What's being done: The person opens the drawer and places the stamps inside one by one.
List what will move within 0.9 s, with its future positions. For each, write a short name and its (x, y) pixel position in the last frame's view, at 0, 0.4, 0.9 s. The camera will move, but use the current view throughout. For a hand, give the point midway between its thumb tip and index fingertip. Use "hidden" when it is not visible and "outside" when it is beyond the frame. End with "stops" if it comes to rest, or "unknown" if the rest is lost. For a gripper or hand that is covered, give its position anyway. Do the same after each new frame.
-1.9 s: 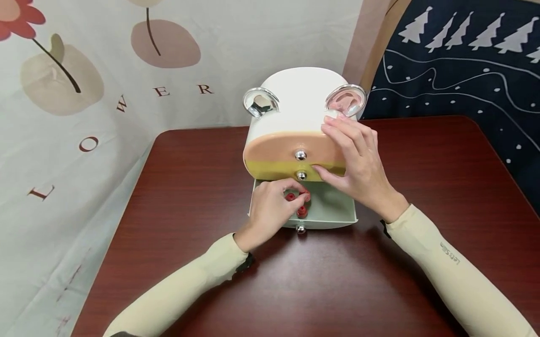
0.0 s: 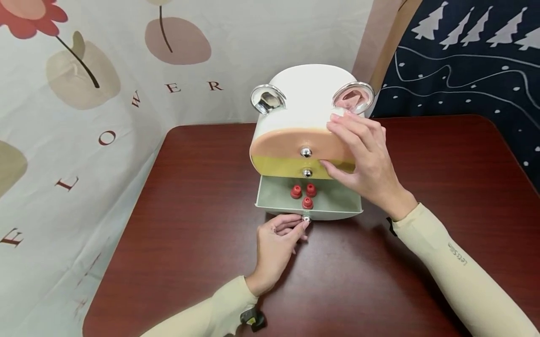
pale green drawer: (309, 199) (310, 190) (307, 184)
left hand: (300, 221) (300, 207) (301, 190)

